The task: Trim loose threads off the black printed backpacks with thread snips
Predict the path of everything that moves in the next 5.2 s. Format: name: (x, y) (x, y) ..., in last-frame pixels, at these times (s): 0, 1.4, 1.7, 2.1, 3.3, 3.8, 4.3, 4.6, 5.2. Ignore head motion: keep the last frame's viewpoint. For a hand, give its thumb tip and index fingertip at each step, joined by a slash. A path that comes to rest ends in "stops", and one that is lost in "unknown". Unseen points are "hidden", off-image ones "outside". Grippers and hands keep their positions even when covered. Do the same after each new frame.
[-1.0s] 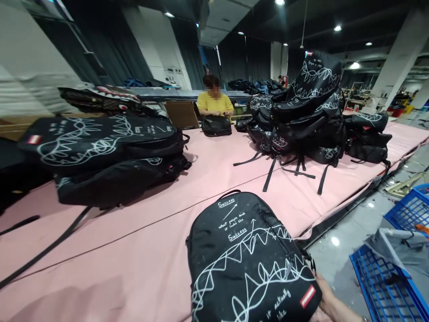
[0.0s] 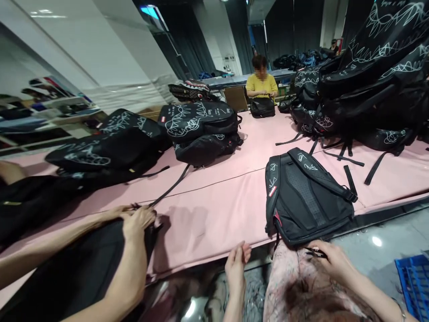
black backpack with white print: (308, 199) (306, 207) (305, 206) (305, 204) (302, 208) stops
black thread snips: (316, 253) (290, 242) (288, 245) (287, 240) (270, 217) (272, 232) (277, 224) (275, 232) (270, 235)
left hand: (243, 245)/(243, 242) (269, 243)/(269, 246) (268, 244)/(269, 247) (264, 247)/(264, 250) (264, 250)/(265, 242) (260, 249)/(263, 241) (262, 249)/(264, 242) stops
right hand: (317, 255)/(309, 249) (289, 248)/(289, 243) (286, 249)/(287, 244) (286, 246)/(287, 242) (265, 222)/(266, 218) (276, 231)/(271, 230) (272, 229)/(271, 226) (278, 230)/(274, 230) (272, 235)/(269, 235)

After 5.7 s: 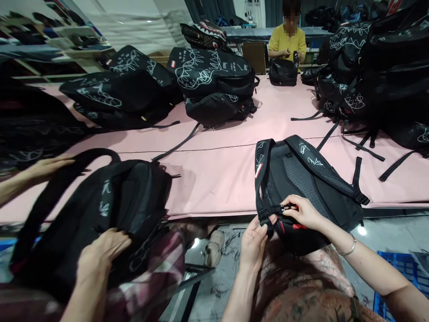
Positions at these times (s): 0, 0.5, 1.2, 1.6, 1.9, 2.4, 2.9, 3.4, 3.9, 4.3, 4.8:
black backpack with white print: (308, 192) (308, 192) (308, 192) (306, 190) (295, 203) (297, 203) (301, 203) (305, 198) (308, 198) stops
black thread snips: (285, 207) (281, 215) (284, 208) (274, 227) (266, 226) (267, 232) (261, 236) (264, 233) (269, 228) (267, 238) (268, 234)
left hand: (268, 227)/(266, 213) (270, 227)/(265, 212) (268, 224)/(265, 212) (263, 219)/(266, 214) (255, 247)/(258, 229) unknown
right hand: (285, 212)/(282, 211) (282, 218)/(282, 219) (282, 211)/(281, 211) (276, 226)/(269, 226) (268, 228)/(262, 229) (264, 233)/(262, 230) (265, 240)/(260, 234) (269, 232)/(265, 235) (275, 228)/(271, 230) (274, 238)/(267, 233) (274, 234)/(271, 232)

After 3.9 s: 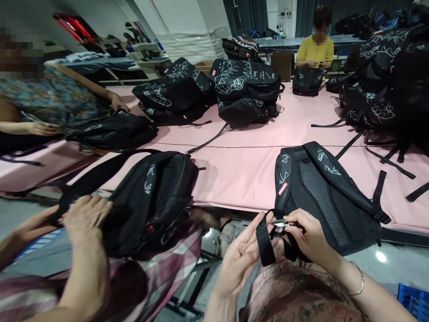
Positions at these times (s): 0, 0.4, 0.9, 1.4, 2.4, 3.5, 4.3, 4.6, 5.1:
black thread snips: (283, 224) (280, 232) (281, 230) (287, 225) (288, 220) (288, 221) (290, 221) (305, 214) (292, 222)
left hand: (262, 246)/(262, 216) (274, 237)/(273, 251) (276, 240)/(268, 258) (257, 231)/(258, 248) (267, 209)/(271, 211) (270, 215)/(273, 226) (282, 218)/(278, 224) (279, 217)/(274, 227) (278, 220)/(274, 228)
right hand: (288, 225)/(284, 226) (287, 234)/(280, 228) (287, 230)/(283, 229) (292, 225)/(289, 226) (281, 222)/(277, 214) (282, 225)/(281, 220) (286, 219)/(282, 222) (298, 215)/(296, 211) (298, 225)/(294, 220)

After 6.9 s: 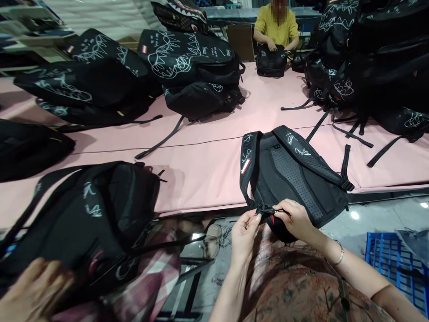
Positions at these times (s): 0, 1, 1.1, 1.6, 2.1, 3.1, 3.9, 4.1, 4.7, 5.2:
black backpack with white print: (294, 181) (294, 180) (294, 181) (294, 180) (294, 182) (291, 195) (283, 200) (283, 200) (282, 201) (279, 200)
black thread snips: (273, 210) (274, 211) (274, 211) (271, 213) (263, 210) (271, 219) (259, 204) (257, 204) (263, 196) (264, 188)
left hand: (263, 216)/(260, 213) (263, 218)/(262, 214) (263, 218)/(262, 214) (264, 218)/(262, 214) (250, 218)/(248, 217) (250, 197)/(246, 186) (253, 209)/(245, 194) (253, 209)/(245, 195) (242, 204)/(240, 192) (241, 201)/(241, 189)
right hand: (277, 211)/(273, 213) (276, 212)/(273, 213) (276, 212)/(272, 214) (273, 212)/(271, 215) (259, 217)/(258, 212) (265, 225)/(263, 225) (262, 204)/(257, 199) (261, 204)/(256, 199) (260, 199)/(257, 198) (260, 191)/(261, 191)

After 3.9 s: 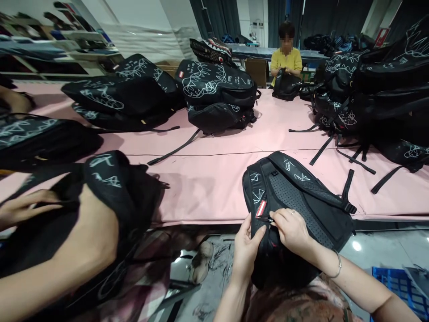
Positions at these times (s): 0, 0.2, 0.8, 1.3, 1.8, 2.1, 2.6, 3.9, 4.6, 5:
black backpack with white print: (295, 219) (294, 219) (294, 219) (290, 219) (282, 222) (277, 221) (269, 215) (266, 218) stops
black thread snips: (271, 221) (269, 220) (275, 213) (276, 205) (266, 190) (259, 188) (258, 184) (254, 188) (247, 196) (256, 186)
left hand: (267, 226)/(258, 210) (266, 226)/(257, 210) (256, 220)/(253, 208) (255, 216)/(253, 204) (247, 216)/(247, 203) (243, 217)/(245, 202) (242, 216)/(244, 201) (243, 217)/(246, 203) (244, 215)/(245, 201) (231, 206)/(242, 204)
right hand: (275, 221)/(269, 216) (274, 221)/(268, 216) (272, 216)/(269, 215) (271, 208)/(272, 208) (261, 199)/(265, 193) (256, 198)/(259, 191) (257, 194)/(258, 188) (253, 198)/(255, 191) (245, 205)/(247, 197) (255, 190)/(254, 184)

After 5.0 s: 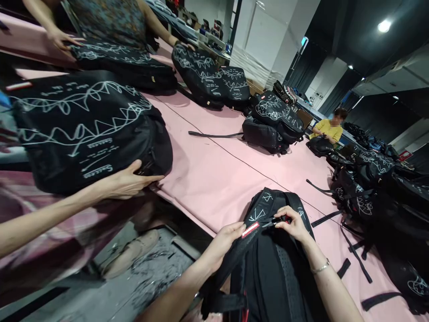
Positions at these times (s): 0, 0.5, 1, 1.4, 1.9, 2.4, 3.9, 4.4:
black backpack with white print: (273, 267) (275, 267) (274, 269) (274, 271) (287, 274) (289, 283) (285, 284) (287, 286)
black thread snips: (277, 221) (274, 221) (268, 226) (268, 232) (286, 225) (285, 230) (274, 223) (273, 223)
left hand: (251, 227)/(255, 231) (253, 229)/(256, 232) (256, 229)/(258, 234) (255, 228)/(258, 229) (262, 241)/(263, 218) (261, 230)/(263, 227) (261, 213)/(260, 214) (264, 214)/(263, 214)
right hand: (275, 225)/(275, 218) (270, 226)/(271, 221) (264, 233)/(264, 227) (266, 237)/(265, 234) (290, 229)/(284, 232) (280, 229)/(281, 222) (275, 225)/(275, 225) (273, 226)/(273, 225)

